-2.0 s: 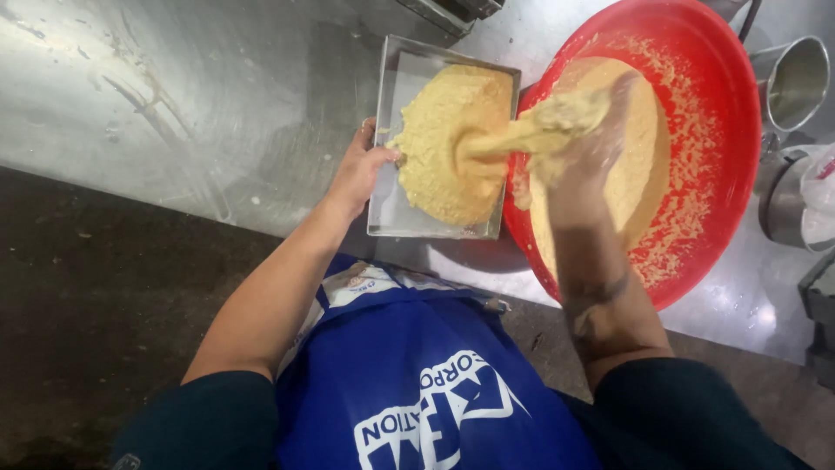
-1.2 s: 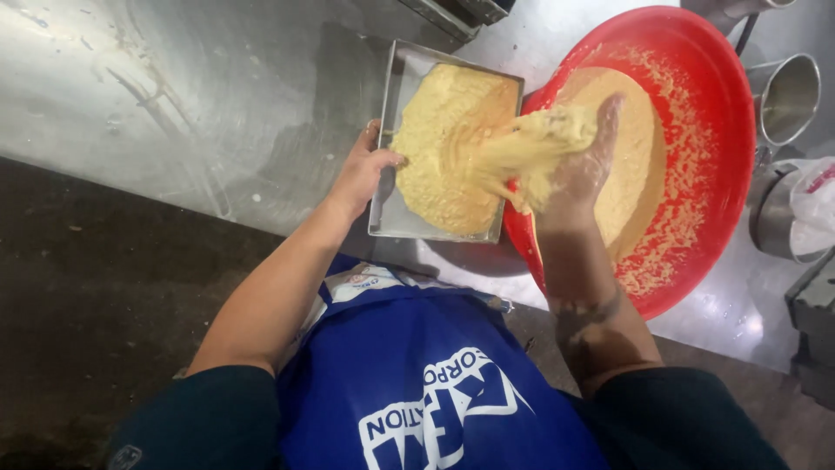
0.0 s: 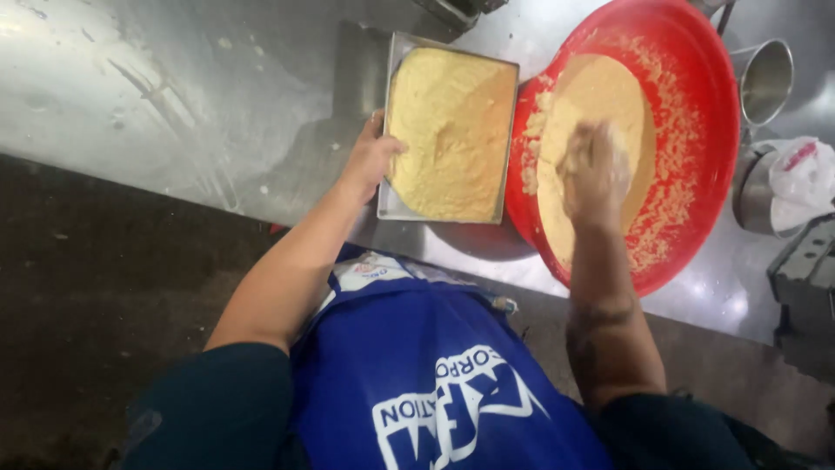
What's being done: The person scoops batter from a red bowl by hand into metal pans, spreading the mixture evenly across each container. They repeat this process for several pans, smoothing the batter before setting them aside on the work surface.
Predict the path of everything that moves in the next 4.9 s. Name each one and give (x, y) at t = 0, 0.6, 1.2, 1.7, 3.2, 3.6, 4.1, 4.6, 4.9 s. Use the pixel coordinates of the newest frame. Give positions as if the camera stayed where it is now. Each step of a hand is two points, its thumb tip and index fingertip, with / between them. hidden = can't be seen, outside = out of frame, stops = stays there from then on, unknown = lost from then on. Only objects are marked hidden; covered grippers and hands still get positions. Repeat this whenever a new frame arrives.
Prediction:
square metal baking pan: (449, 131) (451, 126) (479, 113) (479, 113) (479, 113) (479, 113) (473, 94) (414, 83) (398, 67)
left hand: (401, 146)/(400, 114) (415, 132)/(389, 98) (359, 139)/(359, 122) (371, 136)/(372, 120) (256, 242)/(245, 217) (284, 222)/(275, 200) (408, 145)/(399, 140) (346, 144)/(339, 146) (331, 131)/(321, 137)
right hand: (583, 128)/(564, 130) (523, 118)/(519, 118) (482, 126)/(483, 107) (451, 101)/(470, 68) (463, 162)/(455, 140) (482, 174)/(477, 165) (505, 175)/(511, 160) (460, 164)/(467, 143) (447, 151)/(452, 130)

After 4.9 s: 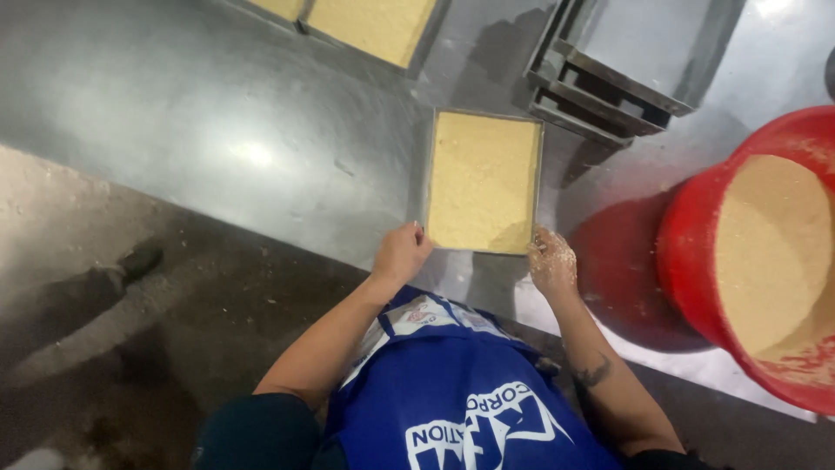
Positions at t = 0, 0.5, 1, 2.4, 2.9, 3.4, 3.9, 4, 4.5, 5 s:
square metal baking pan: (484, 181) (495, 149) (493, 133) (482, 43) (462, 16) stops
square metal baking pan: (648, 44) (648, 44) (648, 44) (648, 44) (648, 44) (738, 141) (729, 221) (718, 219) (675, 197) (684, 198)
left hand: (428, 235)/(421, 239) (424, 190)/(416, 193) (421, 174)/(415, 176) (410, 75)/(397, 67) (385, 115)/(362, 97) (562, 137)/(557, 144) (542, 222)/(539, 203) (536, 221)/(531, 202) (515, 224)/(501, 207) (526, 224)/(518, 209)
right hand: (532, 246)/(537, 227) (522, 228)/(529, 213) (522, 211)/(530, 196) (528, 105)/(518, 103) (632, 115)/(644, 102) (625, 233)/(628, 234) (815, 252)/(798, 248) (813, 240)/(804, 234) outside/(828, 192) (757, 246)/(737, 242)

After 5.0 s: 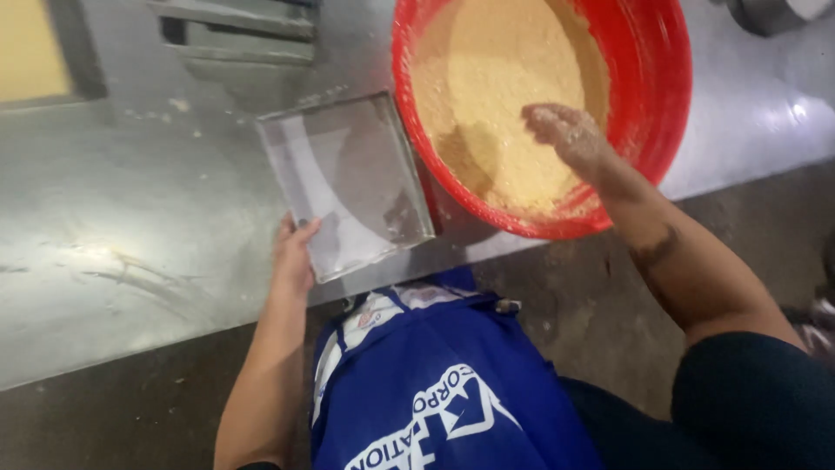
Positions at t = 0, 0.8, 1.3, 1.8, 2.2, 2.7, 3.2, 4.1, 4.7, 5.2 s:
square metal baking pan: (346, 185) (326, 184) (322, 185) (315, 190) (322, 188) (316, 185) (317, 179) (314, 182) (322, 176) (327, 176)
left hand: (315, 223)/(307, 204) (296, 220)/(295, 207) (296, 215)/(295, 200) (290, 212)/(288, 194) (305, 207)/(303, 187) (302, 209)/(300, 187) (302, 203)/(301, 181) (300, 205)/(299, 181) (306, 204)/(297, 179) (307, 205)/(302, 180)
right hand: (547, 117)/(534, 116) (489, 196)/(466, 169) (514, 126)/(496, 109) (431, 116)/(423, 100) (437, 99)/(410, 135) (457, 76)/(445, 70) (452, 56)/(435, 62) (437, 60)/(421, 56) (456, 104)/(427, 109) outside

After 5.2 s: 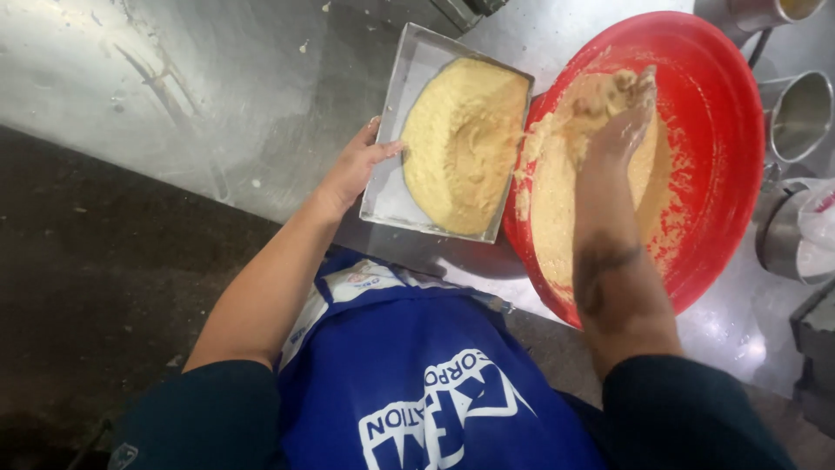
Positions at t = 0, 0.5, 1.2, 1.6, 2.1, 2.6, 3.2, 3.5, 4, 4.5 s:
square metal baking pan: (447, 134) (445, 135) (439, 129) (432, 129) (450, 123) (453, 121) (467, 147) stops
left hand: (397, 146)/(396, 119) (397, 148)/(398, 121) (395, 144)/(397, 116) (393, 142)/(395, 118) (414, 123)/(391, 100) (405, 130)/(390, 105) (232, 262)/(237, 253) (157, 352)/(155, 348) (167, 369)/(159, 366) (160, 327)/(156, 321)
right hand: (648, 79)/(630, 72) (601, 141)/(556, 125) (571, 141)/(546, 151) (598, 86)/(567, 119) (548, 210)/(546, 189) (534, 107)/(548, 111) (498, 142)/(508, 115) (469, 112)/(497, 86) (431, 149)/(444, 113) (441, 198)/(438, 190)

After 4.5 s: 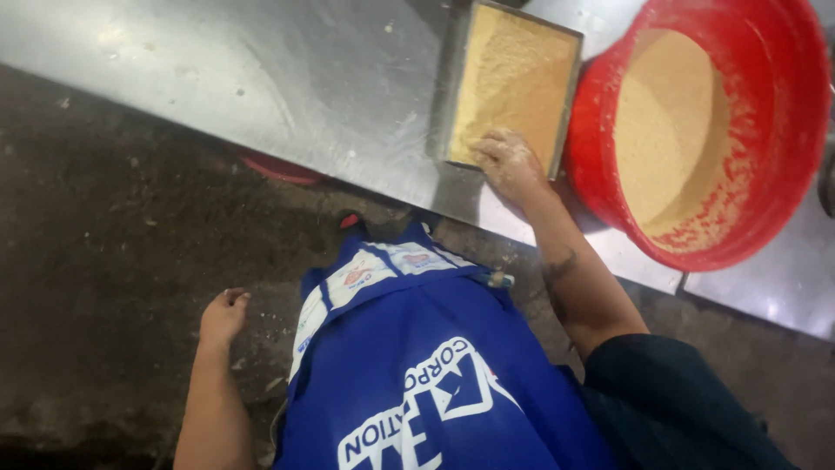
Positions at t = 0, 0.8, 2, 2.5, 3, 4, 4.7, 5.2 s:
square metal baking pan: (513, 90) (510, 93) outside outside outside hidden hidden hidden
square metal baking pan: hidden outside outside outside outside outside (434, 147) (467, 161)
left hand: (245, 297)/(242, 294) (449, 166)/(442, 165) (79, 65)/(50, 49) outside outside outside (366, 148)/(359, 136) (424, 156)/(413, 150)
right hand: (489, 154)/(486, 147) (588, 131)/(593, 116) (582, 175)/(593, 171) (587, 142)/(595, 141) (617, 146)/(620, 148) (595, 174)/(587, 170) (587, 84)/(569, 84) (571, 127)/(564, 119)

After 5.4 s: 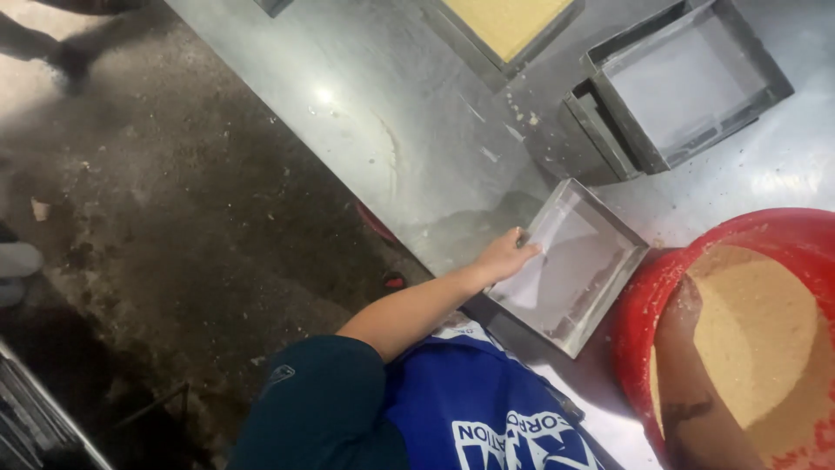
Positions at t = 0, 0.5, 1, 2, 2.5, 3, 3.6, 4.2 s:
square metal baking pan: (565, 266) (535, 226) (535, 230) (543, 231) (545, 217) (551, 215) stops
left hand: (534, 246)/(519, 233) (510, 221)/(496, 209) (511, 225)/(495, 210) (494, 226)/(487, 213) (488, 213)/(482, 201) (491, 214)/(488, 202) (496, 217)/(496, 206) (496, 217)/(500, 206)
right hand: (671, 273)/(657, 269) (643, 235)/(631, 228) (645, 240)/(637, 233) (686, 226)/(665, 227) (648, 263)/(630, 250) (715, 212)/(693, 212) (689, 251)/(651, 235) (631, 248)/(614, 238)

